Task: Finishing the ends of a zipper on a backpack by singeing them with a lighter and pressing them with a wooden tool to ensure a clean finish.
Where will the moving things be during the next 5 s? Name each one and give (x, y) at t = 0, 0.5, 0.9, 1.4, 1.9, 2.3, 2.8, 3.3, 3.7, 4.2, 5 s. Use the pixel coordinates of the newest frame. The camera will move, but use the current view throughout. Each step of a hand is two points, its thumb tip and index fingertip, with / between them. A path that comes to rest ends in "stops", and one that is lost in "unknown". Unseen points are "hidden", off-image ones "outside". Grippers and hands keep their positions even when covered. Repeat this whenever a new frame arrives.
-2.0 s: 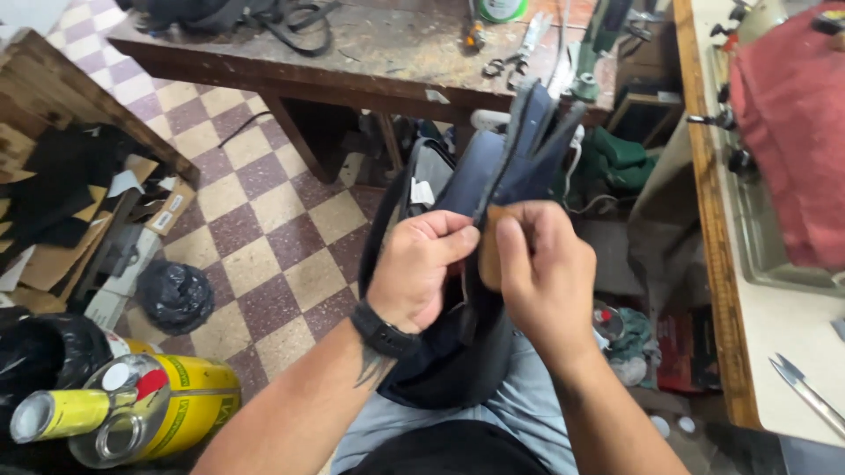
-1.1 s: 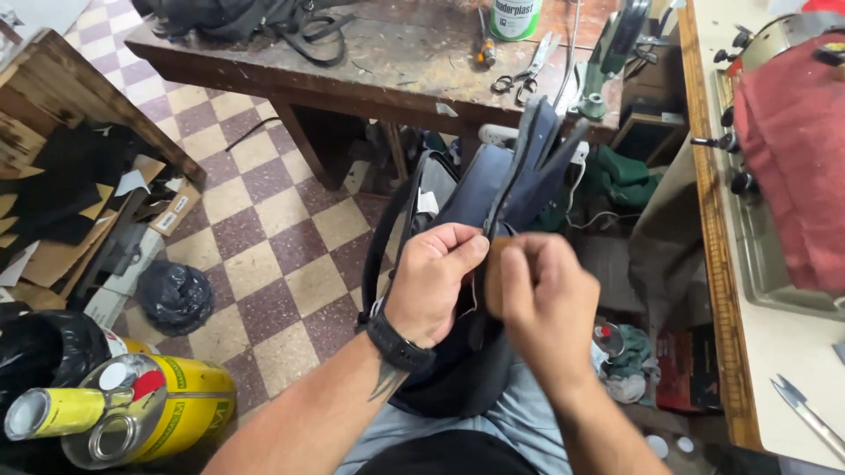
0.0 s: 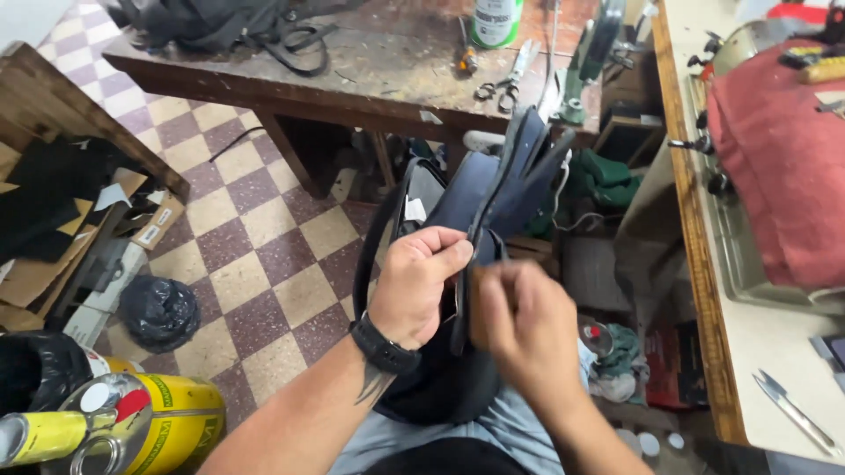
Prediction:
navy and black backpack: (467, 293) (465, 290) (467, 290) (465, 288) (474, 293) (462, 284) (474, 265) (470, 269) (463, 270) (465, 266) (474, 261)
rounded wooden tool: (481, 307) (489, 261) (489, 254) (489, 284) (498, 260) (495, 350) (495, 333) (495, 319) (493, 299) (492, 281) (484, 317)
left hand: (469, 246)/(473, 243) (464, 246)/(468, 242) (468, 249)/(472, 247) (465, 246)/(470, 249) (475, 251)/(485, 255) (458, 248)/(461, 258) (460, 277)/(458, 263) (465, 300)/(465, 261) (454, 307)/(458, 270) (463, 310)/(460, 277) (460, 296)/(455, 268)
right hand: (492, 269)/(490, 270) (496, 238)/(496, 232) (500, 232)/(494, 228) (496, 258)/(487, 256) (514, 234)/(503, 236) (500, 333)/(490, 349) (394, 412)/(400, 400) (507, 307)/(513, 282) (513, 284)/(514, 268) (492, 263)/(498, 241) (495, 294)/(487, 280)

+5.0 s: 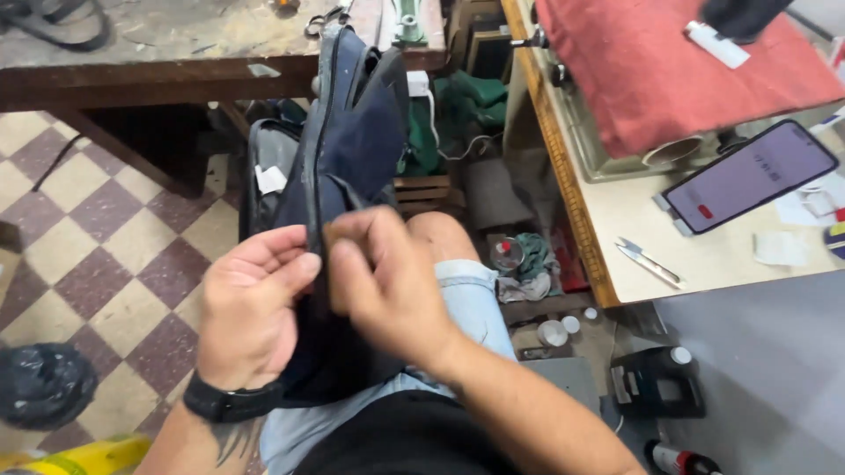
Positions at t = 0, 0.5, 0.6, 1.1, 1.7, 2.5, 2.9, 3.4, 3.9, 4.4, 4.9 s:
navy and black backpack: (327, 218) (320, 215) (321, 217) (329, 234) (318, 223) (335, 243) (262, 345) (263, 382) (257, 365) (213, 357) (211, 282)
rounded wooden tool: (335, 274) (328, 283) (323, 291) (356, 304) hidden hidden (463, 258) (440, 284) (421, 265) (370, 161) (433, 226)
left hand: (322, 259)/(310, 230) (312, 255)/(304, 227) (310, 251)/(302, 224) (312, 246)/(310, 220) (357, 101)/(312, 82) (254, 239)/(247, 219) (70, 419)/(105, 263) (270, 280)/(239, 281) (255, 245)/(203, 290) (161, 263)/(136, 285) (286, 274)/(276, 329)
right hand: (340, 247)/(329, 234) (338, 255)/(335, 254) (335, 260)/(332, 260) (361, 292)/(354, 302) (285, 329)/(276, 328) (547, 84)/(554, 18) (415, 284)/(434, 204) (384, 303)/(421, 214) (377, 287)/(394, 202) (311, 199)/(356, 77) (296, 156)/(271, 106)

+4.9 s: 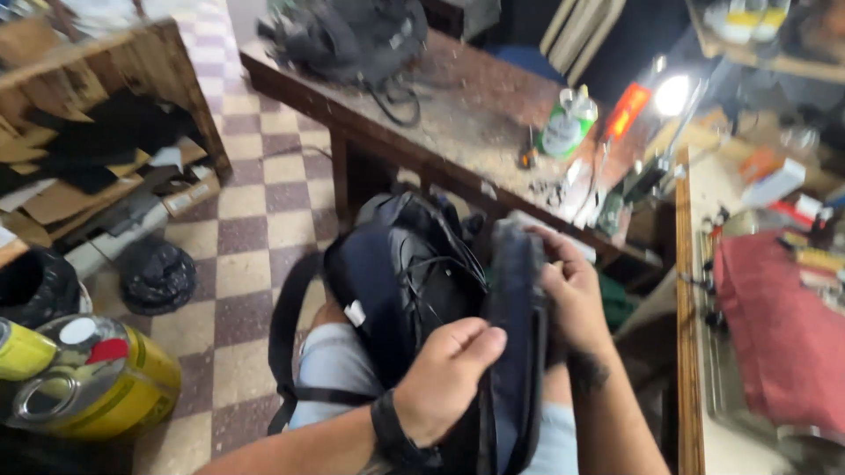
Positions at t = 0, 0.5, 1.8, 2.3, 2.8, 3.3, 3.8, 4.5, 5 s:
navy and black backpack: (442, 303) (501, 339) (513, 346) (489, 320) (503, 312) (495, 306) (489, 302) (500, 325) (500, 321)
rounded wooden tool: (611, 367) (615, 428) (576, 395) hidden hidden hidden hidden hidden (562, 465)
left hand: (506, 331)/(480, 360) (546, 376)/(539, 400) (559, 393)/(546, 418) (499, 374)/(489, 388) (494, 364)/(489, 379) (489, 357)/(483, 373) (484, 352)/(479, 366) (521, 367)/(509, 378) (520, 366)/(511, 376)
right hand: (541, 266)/(538, 231) (617, 415)/(622, 388) (582, 390)/(595, 381) outside outside outside outside outside/(539, 473) (573, 462)/(562, 408)

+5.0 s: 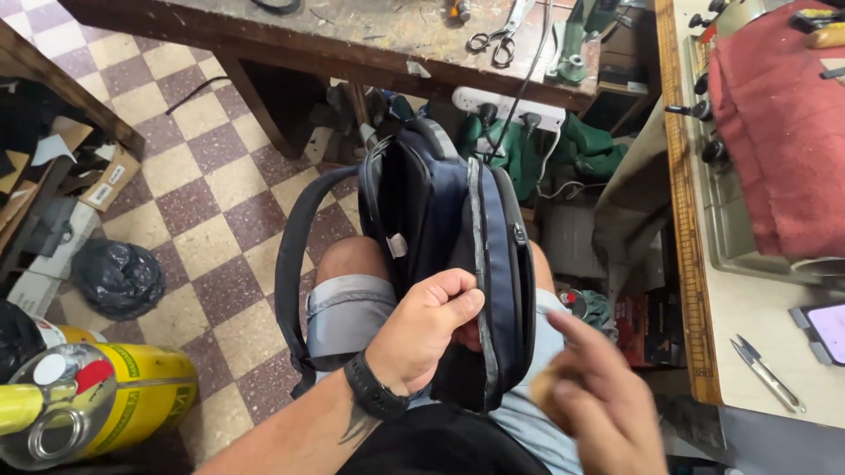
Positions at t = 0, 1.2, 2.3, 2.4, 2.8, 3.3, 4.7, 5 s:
rounded wooden tool: (548, 392) (534, 270) (512, 299) (516, 261) (510, 300) (510, 295) (513, 310) (517, 263)
left hand: (482, 295)/(472, 312) (489, 279)/(487, 300) (487, 289)/(486, 309) (487, 288)/(486, 306) (489, 289)/(483, 310) (487, 295)/(483, 315) (476, 272)/(483, 283) (486, 272)/(488, 283)
right hand: (560, 386)/(540, 328) (539, 253)/(548, 228) (520, 269)/(519, 260) (526, 247)/(528, 241) (521, 268)/(522, 266) (523, 259)/(518, 261) (535, 290)/(528, 283) (529, 242)/(530, 242)

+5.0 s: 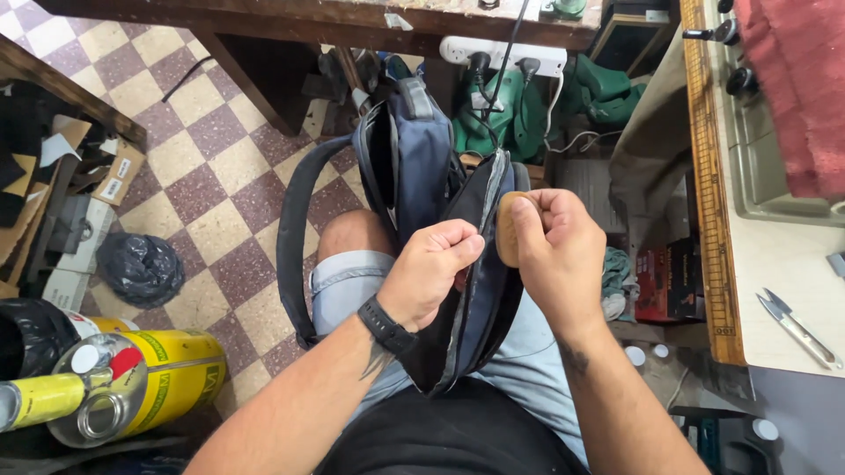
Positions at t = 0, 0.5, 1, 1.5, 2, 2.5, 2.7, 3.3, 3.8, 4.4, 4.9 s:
navy and black backpack: (446, 214) (439, 217) (442, 221) (437, 215) (442, 217) (445, 222) (444, 220) (444, 221) (441, 227) (440, 228) (439, 239)
rounded wooden tool: (510, 228) (500, 232) (501, 251) (494, 262) (490, 284) (494, 290) (499, 261) (496, 276) (491, 311) hidden hidden
left hand: (479, 239)/(481, 251) (483, 246)/(483, 259) (481, 245)/(484, 258) (478, 244)/(482, 257) (482, 246)/(486, 258) (481, 249)/(487, 258) (481, 248)/(487, 258) (482, 249)/(488, 260) (471, 264)/(474, 275) (475, 235)/(462, 225) (467, 237)/(467, 222)
right hand: (520, 203)/(523, 203) (513, 210)/(514, 208) (505, 230)/(510, 233) (504, 236)/(509, 236) (505, 250)/(508, 250) (507, 247)/(514, 245) (510, 234)/(511, 231) (511, 243)/(514, 240) (508, 285)/(505, 278) (497, 236)/(504, 235) (490, 270)/(501, 258)

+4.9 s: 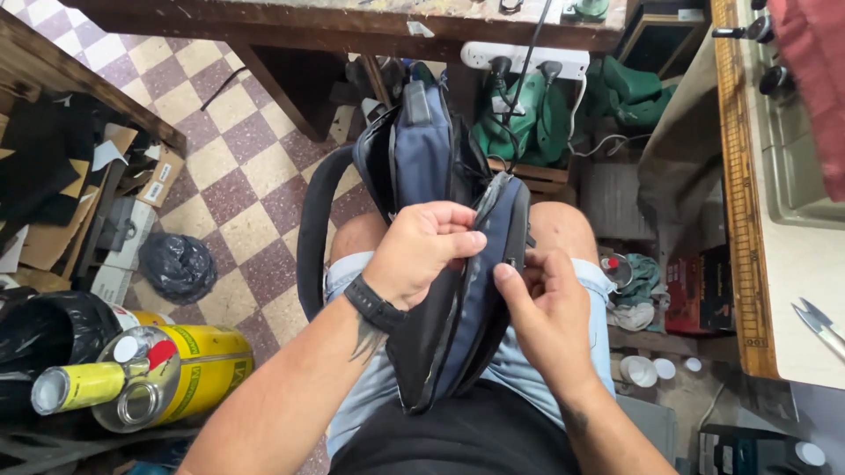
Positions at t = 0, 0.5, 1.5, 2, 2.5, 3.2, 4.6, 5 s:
navy and black backpack: (456, 237) (442, 205) (398, 271) (347, 220) (271, 189) (195, 136) hidden hidden
left hand: (483, 235)/(484, 220) (500, 257)/(504, 255) (367, 325)/(361, 322) (262, 356)/(266, 344) (222, 282)/(210, 272) (91, 193)/(55, 200) unknown
right hand: (506, 268)/(517, 257) (489, 295)/(477, 282) (429, 271)/(438, 269) (370, 212)/(388, 219) (320, 178)/(330, 181) (235, 122)/(246, 125) unknown

